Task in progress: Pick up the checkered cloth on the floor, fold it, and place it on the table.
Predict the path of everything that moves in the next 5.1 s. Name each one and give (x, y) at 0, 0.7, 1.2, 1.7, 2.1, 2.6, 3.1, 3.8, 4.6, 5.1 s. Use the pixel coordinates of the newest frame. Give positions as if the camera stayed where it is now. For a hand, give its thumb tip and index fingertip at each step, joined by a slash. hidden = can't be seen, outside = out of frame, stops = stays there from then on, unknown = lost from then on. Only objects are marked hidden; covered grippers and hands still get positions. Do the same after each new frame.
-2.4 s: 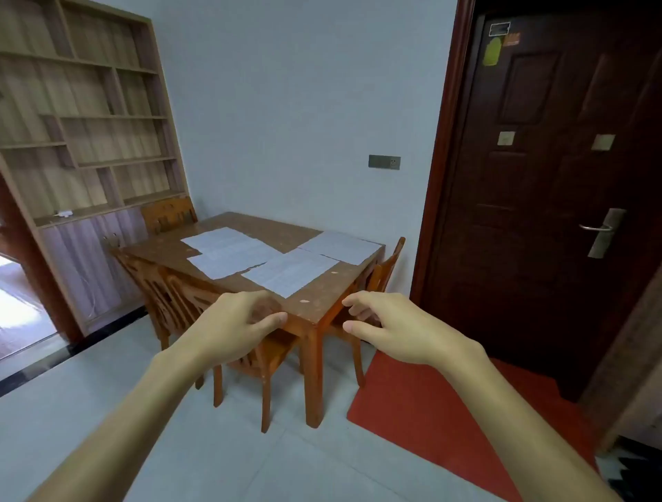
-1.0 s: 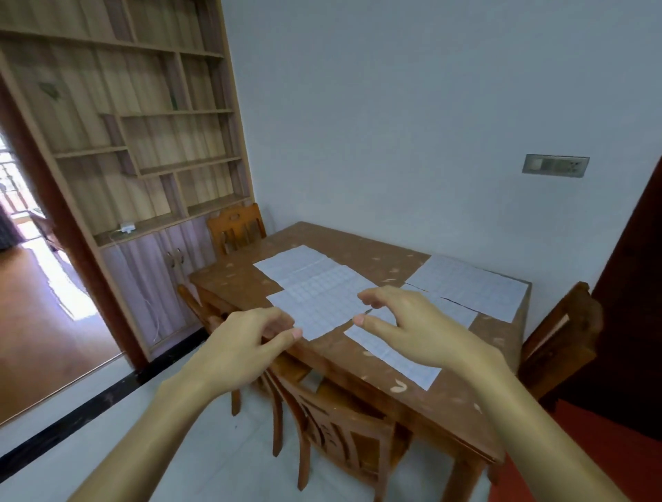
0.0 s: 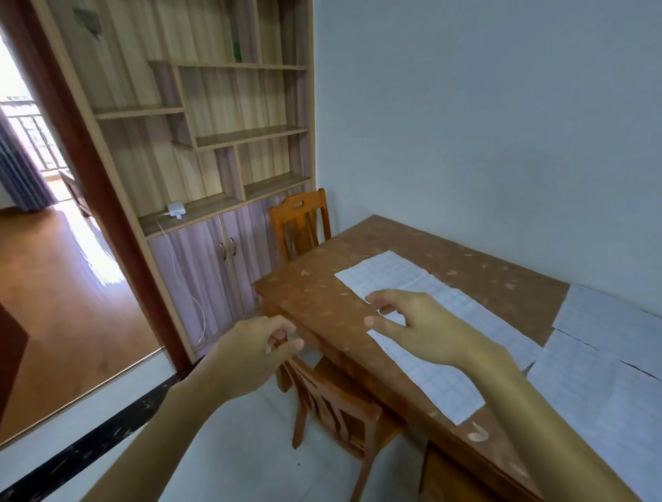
white checkered cloth: (385, 277) (385, 277) (385, 277) (385, 277) (385, 284) (361, 264) (352, 275) (312, 283) (280, 322) (255, 437)
left hand: (301, 339)/(298, 330) (323, 246)/(321, 244) (337, 256)/(338, 259) (345, 276)/(343, 273) (340, 276)/(338, 278) (324, 266)/(329, 264) (312, 255)/(313, 255) (296, 248)/(295, 253) (284, 300)/(283, 300) (255, 308)/(260, 308)
right hand: (366, 316)/(365, 295) (357, 247)/(360, 242) (360, 268)/(365, 266) (340, 280)/(347, 282) (339, 283)/(343, 285) (331, 265)/(336, 272) (327, 277)/(323, 282) (347, 271)/(342, 283) (311, 332)/(320, 329) (274, 318)/(278, 316)

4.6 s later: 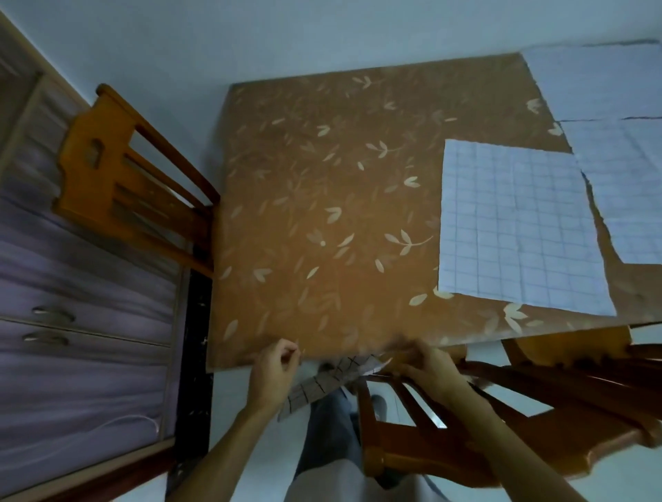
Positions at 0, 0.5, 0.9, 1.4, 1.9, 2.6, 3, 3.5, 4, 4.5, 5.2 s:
white checkered cloth: (326, 383) (316, 423) (316, 423) (316, 423) (316, 423) (314, 423) outside outside outside (217, 350) (239, 192)
left hand: (299, 353)/(298, 354) (274, 409)/(278, 399) (228, 456)/(232, 446) outside/(245, 497) (284, 487)/(286, 479) (302, 475)/(304, 467) (283, 501)/(290, 481) outside outside outside outside
right hand: (403, 369)/(402, 350) (333, 403)/(326, 387) (274, 465)/(272, 448) outside (309, 486)/(309, 482) (317, 471)/(318, 473) (302, 496)/(297, 495) outside outside outside/(248, 418) (174, 30)/(211, 71)

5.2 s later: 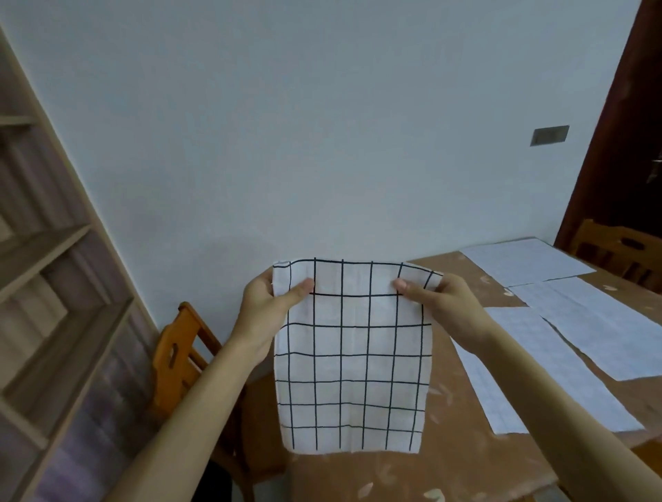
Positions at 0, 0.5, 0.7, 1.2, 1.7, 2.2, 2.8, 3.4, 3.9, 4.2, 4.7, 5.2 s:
white checkered cloth: (354, 355) (378, 284) (383, 266) (398, 253) (358, 269) (394, 280) (394, 290) (361, 271) (346, 270) (365, 277) (365, 264) (368, 245)
left hand: (310, 283)/(307, 271) (332, 224)/(324, 214) (340, 216)/(333, 207) (351, 222)/(345, 226) (327, 209)/(334, 220) (366, 274)/(348, 262) (361, 254)/(358, 243) (331, 241)/(328, 227) (311, 241)/(307, 240) (358, 255)/(343, 240) (358, 233)/(352, 240) (358, 243)/(339, 233)
right hand: (399, 283)/(394, 293) (422, 206)/(409, 219) (432, 196)/(418, 218) (446, 174)/(439, 206) (400, 244)/(395, 248) (426, 236)/(421, 239) (436, 240)/(434, 233) (397, 244)/(398, 236) (385, 238)/(384, 233) (370, 227)/(374, 226) (386, 227)/(400, 208) (389, 228)/(385, 235)

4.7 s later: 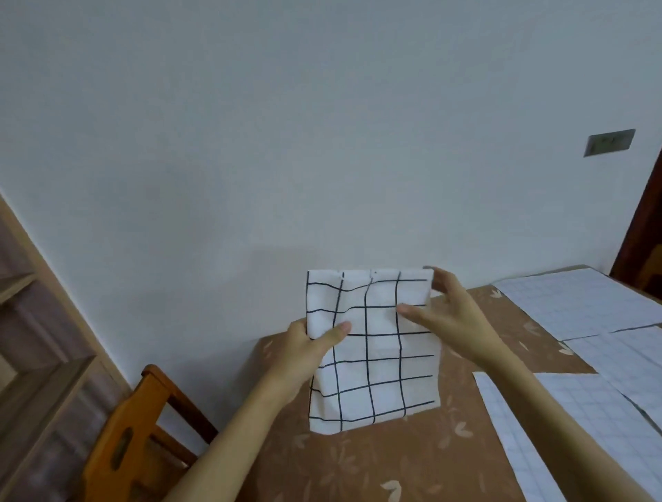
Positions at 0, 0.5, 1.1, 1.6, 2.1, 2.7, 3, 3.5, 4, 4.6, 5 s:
white checkered cloth: (370, 348) (373, 319) (384, 335) (360, 354) (338, 384) (331, 373) (331, 375) (341, 337) (347, 336) (339, 362) (337, 348)
left hand: (355, 321)/(348, 323) (354, 339)/(328, 309) (324, 364)/(346, 337) (333, 343)/(307, 355) (318, 328)/(319, 312) (313, 326)/(313, 303) (311, 322)/(311, 310) (318, 355)/(314, 323) (305, 322)/(313, 323) (278, 323)/(295, 330) (298, 336)/(296, 324)
right hand: (399, 308)/(421, 269) (405, 308)/(398, 314) (414, 298)/(409, 299) (361, 350)/(370, 298) (370, 323)/(368, 327) (380, 314)/(366, 317) (387, 294)/(389, 326) (372, 325)/(367, 315) (376, 333)/(371, 336) (401, 323)/(383, 328) (381, 320)/(379, 306)

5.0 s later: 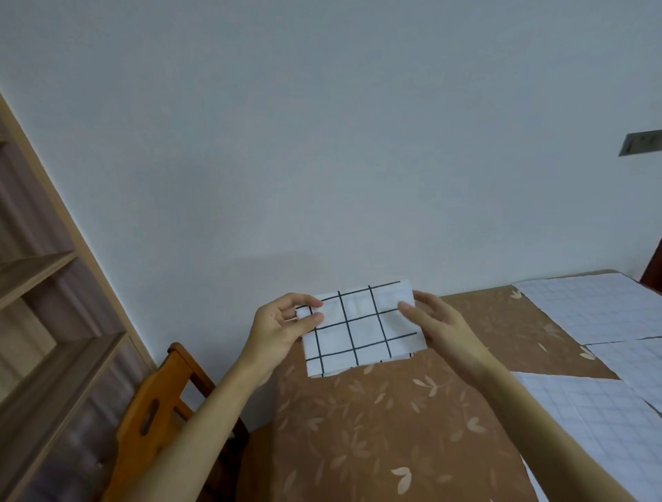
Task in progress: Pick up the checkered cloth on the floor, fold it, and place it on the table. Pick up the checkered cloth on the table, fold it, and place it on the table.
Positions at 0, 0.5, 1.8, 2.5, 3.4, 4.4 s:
white checkered cloth: (360, 328) (366, 344) (338, 412) (338, 411) (334, 419) (334, 419)
white checkered cloth: (600, 433) (600, 433) (600, 433) (600, 433) (600, 433) outside
left hand: (320, 318)/(320, 306) (336, 344)/(332, 349) (320, 405)/(316, 399) (360, 400)/(356, 392) outside outside
right hand: (402, 306)/(400, 294) (391, 312)/(391, 305) (350, 404)/(350, 409) (389, 419)/(400, 421) outside outside

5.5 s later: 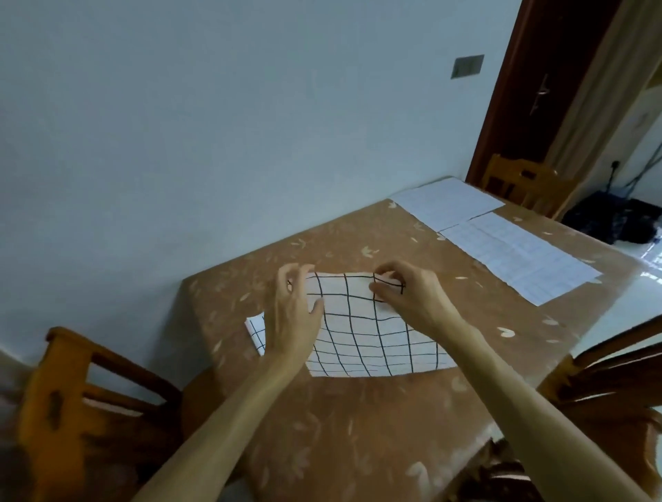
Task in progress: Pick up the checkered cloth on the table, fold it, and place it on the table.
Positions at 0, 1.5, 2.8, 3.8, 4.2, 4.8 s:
white checkered cloth: (364, 329) (305, 245) (324, 264) (315, 248) (317, 255) (310, 240)
left hand: (321, 300)/(314, 271) (307, 172)/(281, 199) (309, 214)/(299, 186) (277, 182)/(273, 171) (282, 197)/(273, 179) (270, 195)/(271, 189)
right hand: (373, 284)/(375, 277) (346, 156)/(361, 133) (359, 208)/(359, 175) (352, 178)/(353, 147) (344, 196)/(340, 167) (341, 190)/(342, 182)

